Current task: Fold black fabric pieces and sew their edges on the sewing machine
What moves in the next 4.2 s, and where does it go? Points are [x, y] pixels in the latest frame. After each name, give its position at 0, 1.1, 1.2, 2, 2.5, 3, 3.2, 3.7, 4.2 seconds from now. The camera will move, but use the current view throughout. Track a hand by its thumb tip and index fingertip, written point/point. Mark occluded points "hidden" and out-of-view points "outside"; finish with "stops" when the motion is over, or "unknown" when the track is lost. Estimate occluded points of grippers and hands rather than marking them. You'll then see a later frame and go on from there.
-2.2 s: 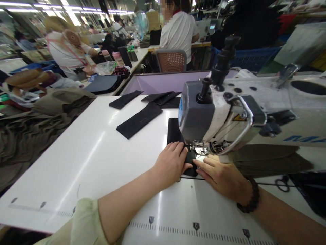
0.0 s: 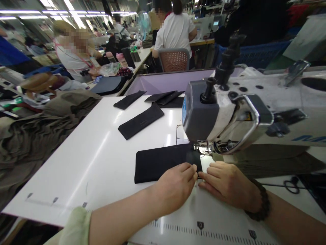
black folded fabric piece: [167, 163] [167, 139] [168, 138] [177, 160] [183, 149] [183, 147] [183, 146] [181, 138] [180, 130]
left hand: [193, 183]/[197, 176] [187, 153]/[190, 148] [180, 149]/[183, 142] [191, 182]/[190, 168] [194, 167]/[194, 158] [193, 164]/[194, 157] [193, 163]/[194, 158] [192, 161]/[192, 161] [190, 153]/[191, 151]
right hand: [201, 182]/[201, 181] [201, 170]/[197, 159] [201, 170]/[196, 159] [203, 174]/[201, 173] [203, 170]/[198, 167] [203, 168]/[198, 166] [203, 167]/[197, 164] [202, 166]/[197, 162] [201, 166]/[197, 157]

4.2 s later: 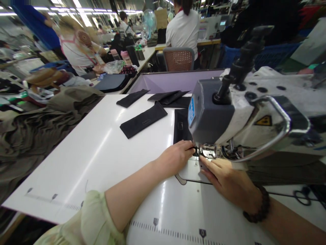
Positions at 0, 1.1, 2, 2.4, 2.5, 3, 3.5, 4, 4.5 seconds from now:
black folded fabric piece: [183, 131] [179, 130] [169, 169] [169, 154] [169, 151] [170, 140] [164, 126] [160, 107] [160, 107]
left hand: [193, 155]/[194, 154] [193, 158]/[193, 155] [195, 191]/[200, 181] [193, 176]/[197, 167] [192, 170]/[196, 163] [192, 156]/[195, 154] [169, 138]/[171, 137] [174, 197]/[185, 188] [180, 227]/[194, 215]
right hand: [205, 169]/[200, 160] [205, 170]/[200, 160] [204, 188]/[207, 187] [204, 177]/[200, 169] [204, 175]/[200, 164] [203, 175]/[199, 162] [205, 176]/[197, 165] [248, 171]/[246, 176] [256, 163]/[255, 170]

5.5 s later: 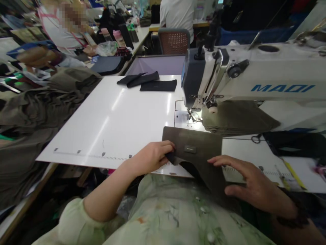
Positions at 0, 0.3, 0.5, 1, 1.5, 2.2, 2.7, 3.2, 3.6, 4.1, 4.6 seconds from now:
black and olive fabric piece: [196, 157] [176, 149] [175, 143] [176, 141] [173, 140] [174, 140] [176, 142] [177, 143] [172, 141] [175, 139] [172, 140]
left hand: [168, 157]/[175, 157] [155, 154]/[157, 154] [156, 149]/[156, 140] [151, 140]/[154, 135] [151, 139]/[153, 132] [152, 138]/[154, 133] [151, 141]/[154, 135] [151, 140]/[154, 135] [157, 138]/[165, 135] [175, 147]/[169, 129] [153, 137]/[155, 127]
right hand: [220, 187]/[212, 167] [209, 169]/[202, 160] [202, 148]/[200, 149] [198, 144]/[198, 142] [198, 142]/[197, 139] [198, 140]/[197, 138] [197, 142]/[197, 140] [195, 144]/[199, 141] [190, 141]/[181, 136] [176, 148]/[174, 134] [177, 147]/[174, 133]

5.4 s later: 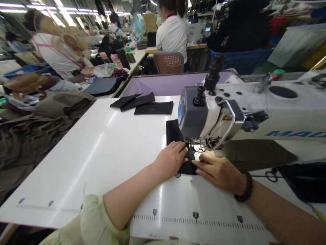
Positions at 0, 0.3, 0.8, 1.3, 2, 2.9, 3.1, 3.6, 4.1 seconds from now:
black and olive fabric piece: [178, 146] [179, 144] [180, 143] [179, 142] [175, 128] [174, 128] [173, 127] [164, 165] [164, 154]
left hand: [188, 158]/[188, 151] [187, 156]/[189, 148] [186, 155]/[189, 149] [189, 168]/[187, 168] [186, 152]/[186, 152] [187, 151]/[186, 151] [187, 153]/[186, 151] [188, 182]/[192, 173] [185, 171]/[190, 162]
right hand: [198, 170]/[193, 164] [197, 168]/[192, 162] [197, 166]/[191, 160] [197, 173]/[194, 169] [196, 162]/[193, 155] [196, 163]/[193, 155] [197, 163]/[194, 155] [199, 182]/[200, 181] [196, 173]/[194, 167]

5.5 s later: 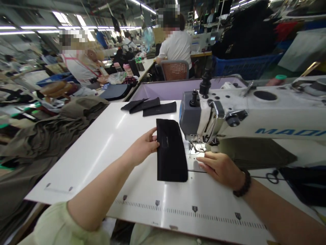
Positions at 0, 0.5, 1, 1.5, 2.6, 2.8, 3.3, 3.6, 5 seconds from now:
black and olive fabric piece: [171, 150] [182, 152] [181, 143] [180, 142] [178, 129] [178, 129] [165, 157] [167, 157] [164, 121]
left hand: [157, 143]/[160, 126] [188, 171]/[191, 161] [187, 159]/[189, 153] [187, 158]/[189, 152] [186, 148]/[188, 149] [186, 147]/[188, 147] [190, 180]/[189, 176] [189, 177]/[191, 174] [170, 139]/[174, 134]
right hand: [201, 164]/[196, 162] [197, 173]/[195, 170] [197, 162]/[194, 158] [197, 162]/[193, 156] [196, 161]/[194, 153] [196, 162]/[193, 154] [197, 172]/[194, 167] [197, 173]/[196, 172] [198, 165]/[192, 155]

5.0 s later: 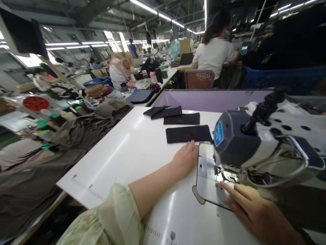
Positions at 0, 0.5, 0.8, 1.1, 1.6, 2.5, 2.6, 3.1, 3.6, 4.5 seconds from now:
black and olive fabric piece: [188, 134] [190, 125] stops
black and olive fabric piece: hidden [307, 200] [310, 198] [310, 198] [294, 187] outside outside outside [209, 212] [203, 203]
left hand: [193, 156]/[197, 150] [193, 226]/[206, 218] [193, 239]/[208, 230] [194, 243]/[209, 233] outside/[214, 239] outside outside [167, 222]/[174, 226] [171, 205]/[176, 206] [170, 193]/[175, 184]
right hand: [229, 200]/[221, 184] [281, 197]/[285, 205] [285, 196]/[285, 204] [291, 197]/[290, 208] [319, 190]/[305, 186] outside outside outside [255, 240]/[244, 217] [243, 225]/[237, 212]

